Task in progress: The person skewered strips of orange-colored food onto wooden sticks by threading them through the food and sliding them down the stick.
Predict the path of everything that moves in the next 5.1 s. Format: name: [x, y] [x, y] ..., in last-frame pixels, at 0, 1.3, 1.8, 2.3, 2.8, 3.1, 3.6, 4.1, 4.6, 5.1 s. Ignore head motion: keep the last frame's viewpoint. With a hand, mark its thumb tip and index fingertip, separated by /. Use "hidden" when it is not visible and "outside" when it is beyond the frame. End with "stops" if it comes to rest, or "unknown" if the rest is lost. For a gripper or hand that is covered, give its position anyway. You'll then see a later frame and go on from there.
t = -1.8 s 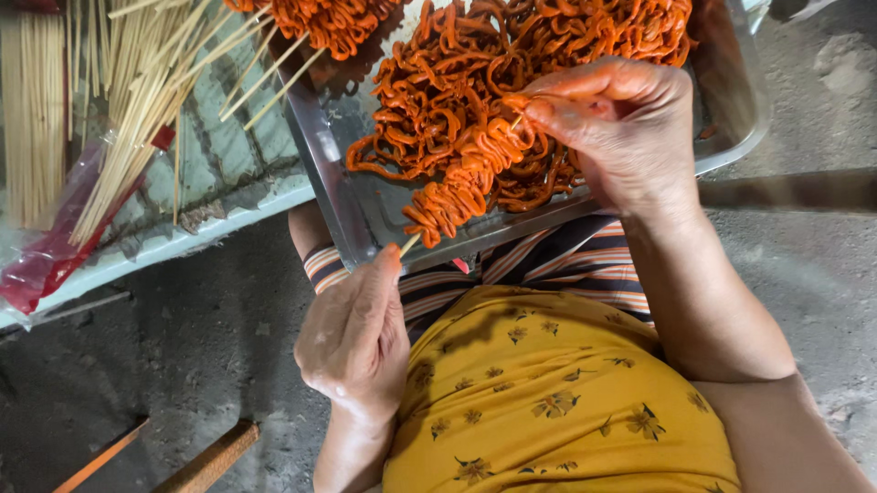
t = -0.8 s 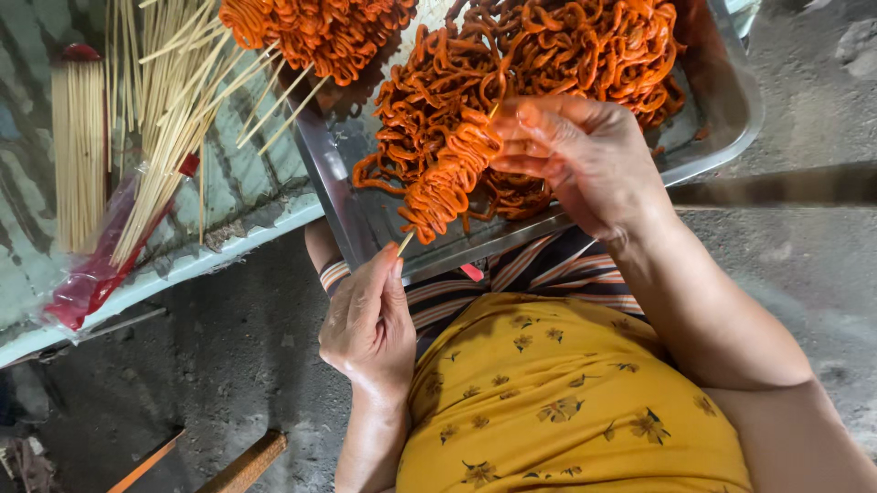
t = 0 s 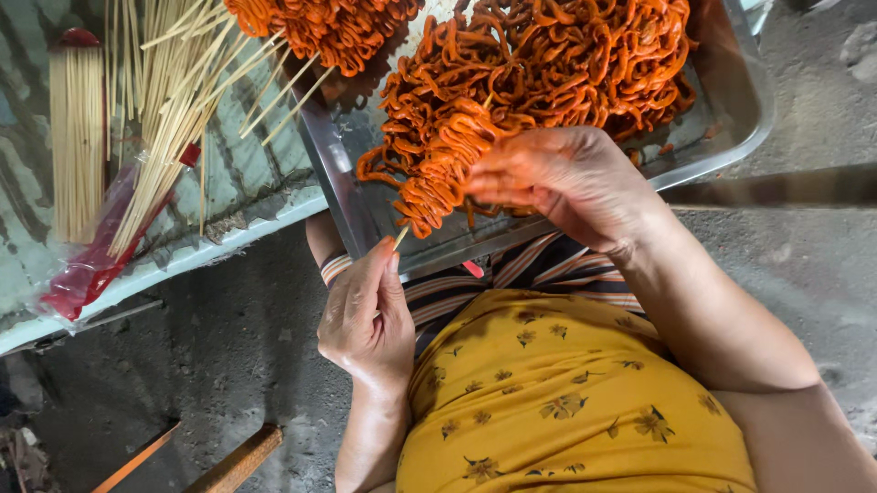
wooden skewer with coiled orange food: [444, 170] [463, 176] [465, 176] [462, 177] [452, 182] [464, 178] [465, 179] [459, 180] [464, 183] [447, 156]
left hand: [392, 250]/[383, 243] [403, 257]/[393, 248] [404, 258]/[394, 248] [399, 263]/[390, 252] [390, 260]/[383, 251] [399, 263]/[390, 253] [398, 260]/[388, 254] [395, 263]/[387, 251] [400, 259]/[393, 250] [399, 235]/[388, 226]
right hand: [534, 148]/[504, 147] [528, 131]/[536, 100] [537, 126]/[556, 107] [520, 127]/[526, 100] [550, 110]/[527, 67] [528, 103]/[513, 78] [533, 106]/[521, 89] [537, 123]/[532, 97] [530, 128]/[526, 113] [523, 125]/[486, 84]

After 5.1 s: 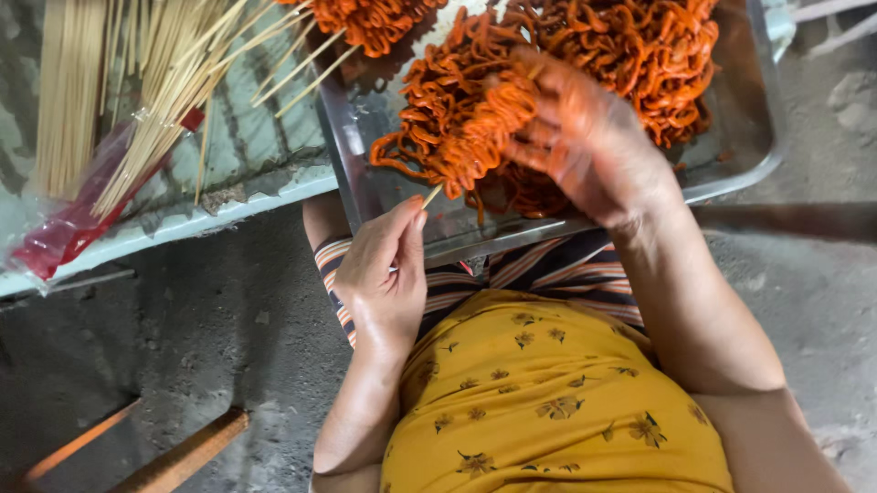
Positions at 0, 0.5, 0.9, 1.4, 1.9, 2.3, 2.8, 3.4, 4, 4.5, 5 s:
wooden skewer with coiled orange food: [481, 137] [503, 129] [506, 130] [497, 137] [506, 142] [505, 141] [504, 141] [494, 151] [493, 161] [497, 158] [479, 150]
left hand: [420, 213]/[412, 203] [437, 213]/[432, 197] [438, 220]/[436, 204] [439, 220]/[432, 206] [444, 218]/[439, 207] [447, 218]/[441, 204] [444, 218]/[440, 203] [445, 221]/[441, 206] [444, 223]/[438, 210] [453, 228]/[449, 214] [429, 226]/[425, 215]
right hand: [565, 111]/[527, 69] [498, 158]/[498, 118] [495, 165]/[491, 135] [516, 150]/[493, 124] [516, 142]/[512, 126] [515, 138]/[508, 124] [558, 86]/[529, 78] [500, 169]/[492, 123] [519, 159]/[513, 123] [518, 138]/[518, 124] [549, 125]/[514, 102]

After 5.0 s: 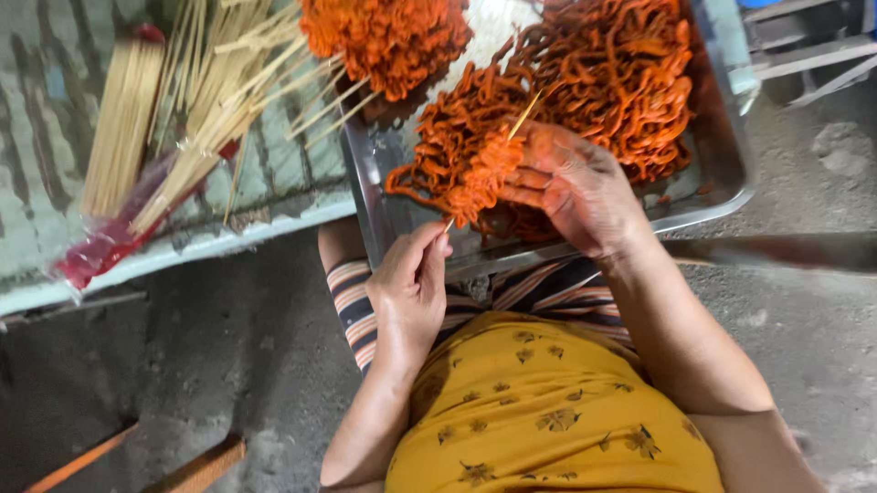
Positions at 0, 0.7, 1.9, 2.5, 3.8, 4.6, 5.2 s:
wooden skewer with coiled orange food: [486, 171] [481, 169] [416, 164] [434, 164] [413, 152] [425, 148] [423, 146]
left hand: [440, 238]/[437, 228] [439, 237]/[433, 225] [394, 238]/[390, 227] [404, 239]/[398, 226] [390, 224]/[383, 213] stops
right hand: [549, 150]/[518, 131] [511, 187]/[501, 160] [565, 175]/[568, 159] [598, 166]/[596, 148] [617, 165]/[615, 145] [605, 93]/[609, 62] [540, 140]/[547, 125]

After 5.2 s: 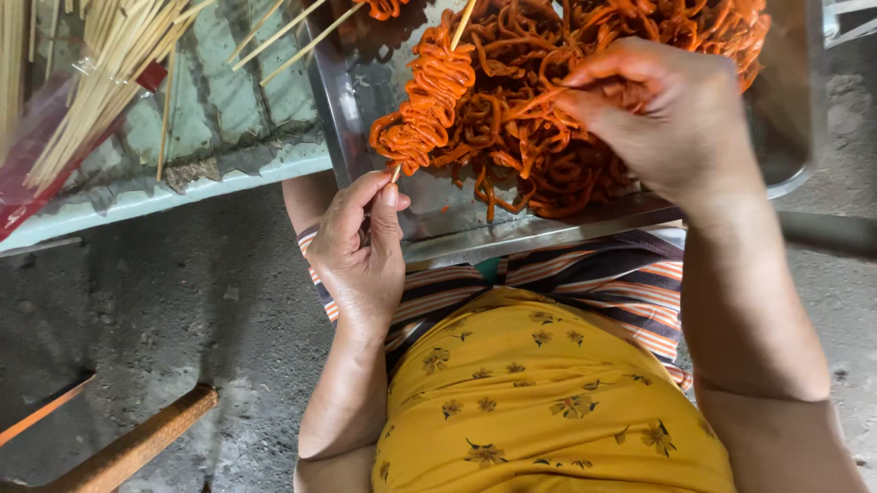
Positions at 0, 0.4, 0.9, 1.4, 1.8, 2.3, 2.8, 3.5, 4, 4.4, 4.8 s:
wooden skewer with coiled orange food: [429, 99] [427, 99] [429, 103] [465, 122] [493, 136] [515, 152] [513, 158] [514, 150] [509, 154] [516, 155] [516, 159]
long orange food strip: [540, 101] [567, 85] [659, 13] [610, 107] [589, 119] [605, 110] [602, 110] [587, 97] [628, 90] [609, 96] [601, 100]
left hand: [392, 187]/[385, 174] [390, 187]/[383, 174] [392, 190]/[385, 177] [414, 196]/[408, 183] [428, 201]/[423, 189] [440, 212]/[436, 201] [444, 211]/[440, 195] [443, 210]/[440, 194] [435, 213]/[426, 198] [445, 213]/[439, 198] [444, 214]/[438, 200]
right hand: [568, 98]/[578, 80] [672, 98]/[678, 79] [739, 104]/[745, 90] [637, 70]/[636, 55] [617, 102]/[614, 77] [633, 87]/[617, 75] [627, 90]/[615, 74] [594, 131]/[593, 83] [669, 87]/[675, 67] [635, 85]/[631, 72] [635, 100]/[625, 84]

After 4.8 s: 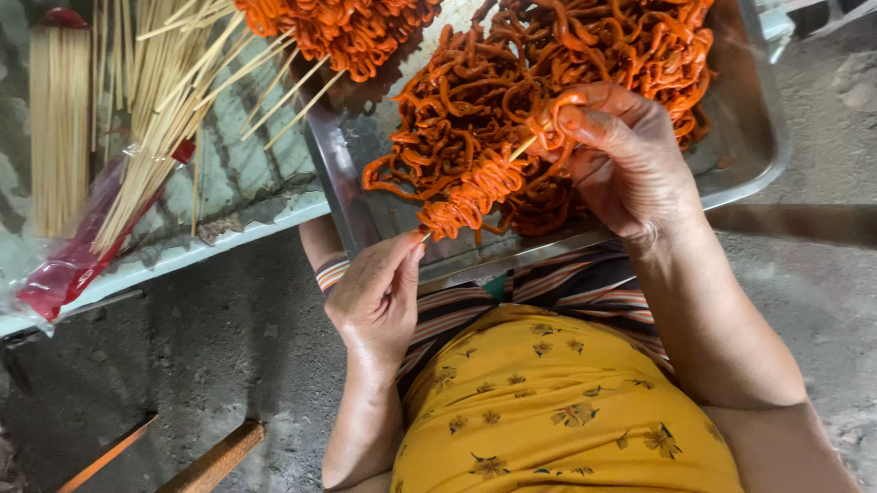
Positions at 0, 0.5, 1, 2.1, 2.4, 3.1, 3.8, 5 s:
wooden skewer with coiled orange food: [478, 189] [469, 184] [475, 186] [463, 174] [454, 172] [480, 184] [468, 185] [487, 181]
long orange food strip: [552, 125] [545, 121] [548, 126] [507, 139] [524, 134] [552, 118] [531, 130] [530, 149]
left hand: [419, 246]/[411, 234] [417, 243]/[407, 233] [419, 243]/[408, 231] [409, 242]/[399, 233] [400, 243]/[390, 235] [423, 249]/[413, 237] [404, 248]/[397, 237] [421, 248]/[414, 237]
right hand: [583, 122]/[574, 107] [583, 108]/[557, 94] [575, 107]/[556, 93] [521, 171]/[520, 129] [571, 143]/[576, 118] [577, 106]/[571, 95] [579, 117]/[563, 101] [550, 138]/[552, 118]

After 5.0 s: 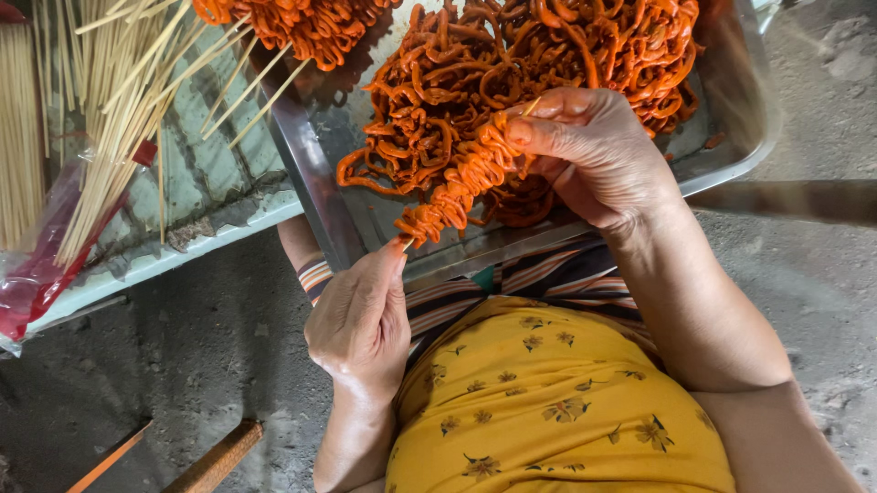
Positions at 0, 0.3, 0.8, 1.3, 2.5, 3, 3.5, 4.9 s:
wooden skewer with coiled orange food: [466, 178] [447, 169] [458, 175] [464, 175] [458, 175] [468, 170] [469, 165] [481, 160]
long orange food strip: [511, 141] [492, 126] [527, 125] [526, 121] [520, 118] [531, 113] [519, 105] [530, 82]
left hand: [401, 251]/[391, 241] [386, 246]/[377, 239] [394, 250]/[385, 243] [399, 248]/[389, 242] [391, 249]/[384, 240] [397, 247]/[390, 236] [400, 254]/[392, 243] [411, 241]/[407, 232]
right hand: [531, 129]/[533, 108] [518, 171]/[513, 120] [576, 96]/[575, 80] [557, 99]/[548, 87] [553, 106]/[551, 81] [564, 86]/[538, 74] [536, 100]/[534, 78] [572, 90]/[557, 69]

